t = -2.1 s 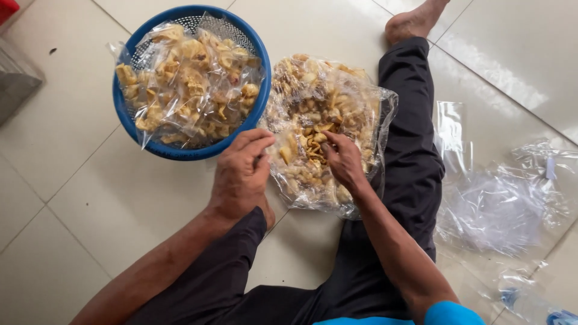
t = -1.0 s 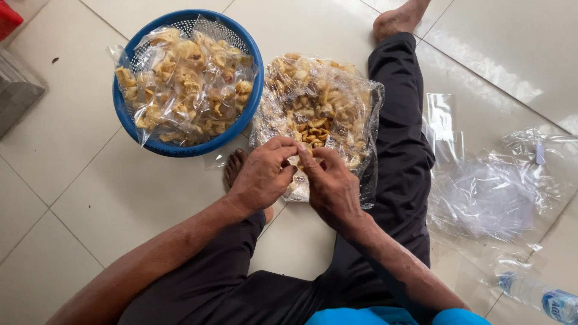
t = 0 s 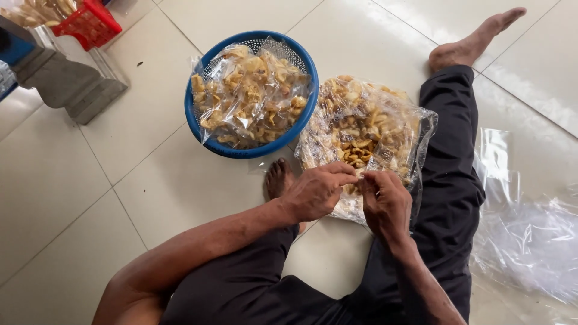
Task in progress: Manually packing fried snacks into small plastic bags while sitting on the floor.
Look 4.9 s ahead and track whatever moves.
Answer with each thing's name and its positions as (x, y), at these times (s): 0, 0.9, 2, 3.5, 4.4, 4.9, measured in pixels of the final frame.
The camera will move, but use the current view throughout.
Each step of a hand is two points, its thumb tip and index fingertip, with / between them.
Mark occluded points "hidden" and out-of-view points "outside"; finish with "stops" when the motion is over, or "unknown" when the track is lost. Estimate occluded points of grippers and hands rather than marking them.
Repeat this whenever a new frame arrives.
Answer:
small clear plastic bag with fried snacks: (356, 183) (208, 39) hidden hidden hidden hidden
small empty clear plastic bag: hidden hidden (500, 184) (404, 175) (397, 191) (378, 192)
left hand: (344, 184)/(360, 182) (184, 40)/(187, 17) (363, 195)/(382, 192) (369, 192)/(376, 181) (383, 184)/(388, 173) (380, 167)/(369, 154)
right hand: (357, 178)/(361, 178) (393, 198)/(393, 189) (488, 195)/(497, 190) (413, 174)/(432, 153) (419, 189)/(443, 175) (386, 192)/(383, 190)

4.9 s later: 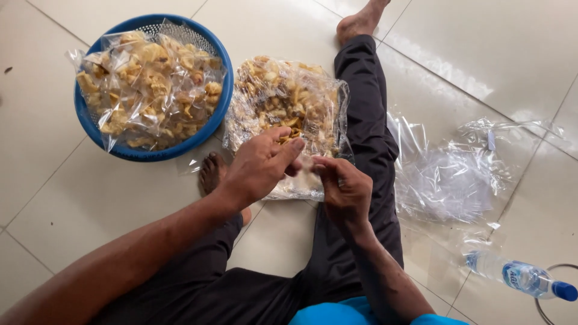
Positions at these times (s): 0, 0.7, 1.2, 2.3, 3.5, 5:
small empty clear plastic bag: (305, 168) (303, 178) (301, 154) (316, 165) (320, 173) (322, 175)
left hand: (301, 143)/(292, 133) (289, 169)/(303, 163) (309, 177)/(312, 173) (316, 184)/(322, 182) (323, 195)/(325, 188) (309, 180)/(309, 187)
right hand: (312, 166)/(309, 165) (315, 179)/(311, 184) (322, 173)/(321, 174) (320, 182)/(320, 180) (325, 180)/(324, 185) (314, 182)/(326, 153)

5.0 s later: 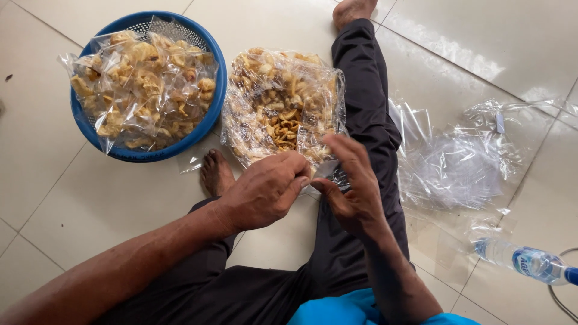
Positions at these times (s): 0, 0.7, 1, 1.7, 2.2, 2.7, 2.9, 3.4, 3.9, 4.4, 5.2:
small empty clear plastic bag: (319, 170) (307, 180) (310, 180) (307, 178) (301, 178) (302, 179) (304, 180) (300, 182) (300, 183) (301, 181) (305, 184)
left hand: (304, 175)/(305, 182) (296, 172)/(298, 164) (300, 175)/(297, 161) (302, 174)/(307, 166) (315, 171)/(299, 155) (312, 173)/(303, 162) (307, 170)/(304, 163) (313, 174)/(307, 162) (310, 176)/(307, 163) (308, 175)/(308, 167) (302, 175)/(294, 180)
right hand: (310, 177)/(322, 147) (316, 175)/(319, 167) (323, 172)/(321, 172) (310, 173)/(312, 173) (310, 171)/(322, 187) (310, 172)/(321, 185) (309, 174)/(320, 184) (313, 170)/(321, 189) (309, 174)/(319, 187) (308, 176)/(316, 185) (304, 178)/(311, 172)

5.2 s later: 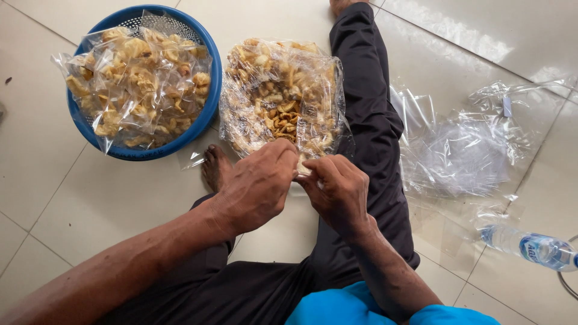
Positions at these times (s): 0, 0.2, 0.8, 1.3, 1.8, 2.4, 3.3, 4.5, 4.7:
small empty clear plastic bag: (300, 177) (297, 177) (294, 186) (290, 175) (288, 175) (291, 176) (295, 174) (294, 181) (292, 180)
left hand: (296, 168)/(288, 172) (291, 164)/(285, 172) (288, 166)/(287, 177) (283, 152)/(282, 163) (285, 156)/(281, 164) (282, 175)/(278, 172) (286, 181)/(283, 178) (279, 201)/(287, 197) (278, 197)/(284, 192)
right hand: (299, 170)/(306, 164) (293, 168)/(301, 162) (294, 168)/(296, 174) (288, 175)/(292, 180) (280, 179)/(288, 176) (304, 190)/(304, 190) (299, 194)/(297, 185) (295, 207)/(291, 202) (288, 206)/(292, 202)

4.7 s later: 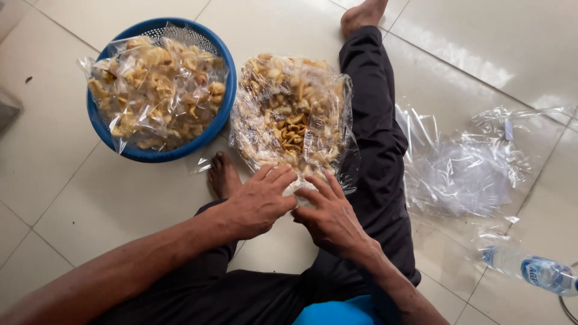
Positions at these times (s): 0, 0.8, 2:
small empty clear plastic bag: (297, 191) (293, 188) (263, 171)
left hand: (283, 207)/(289, 202) (276, 197)/(285, 193) (266, 193)/(264, 192)
right hand: (293, 217)/(297, 213) (287, 199)/(291, 196) (283, 95)/(281, 95)

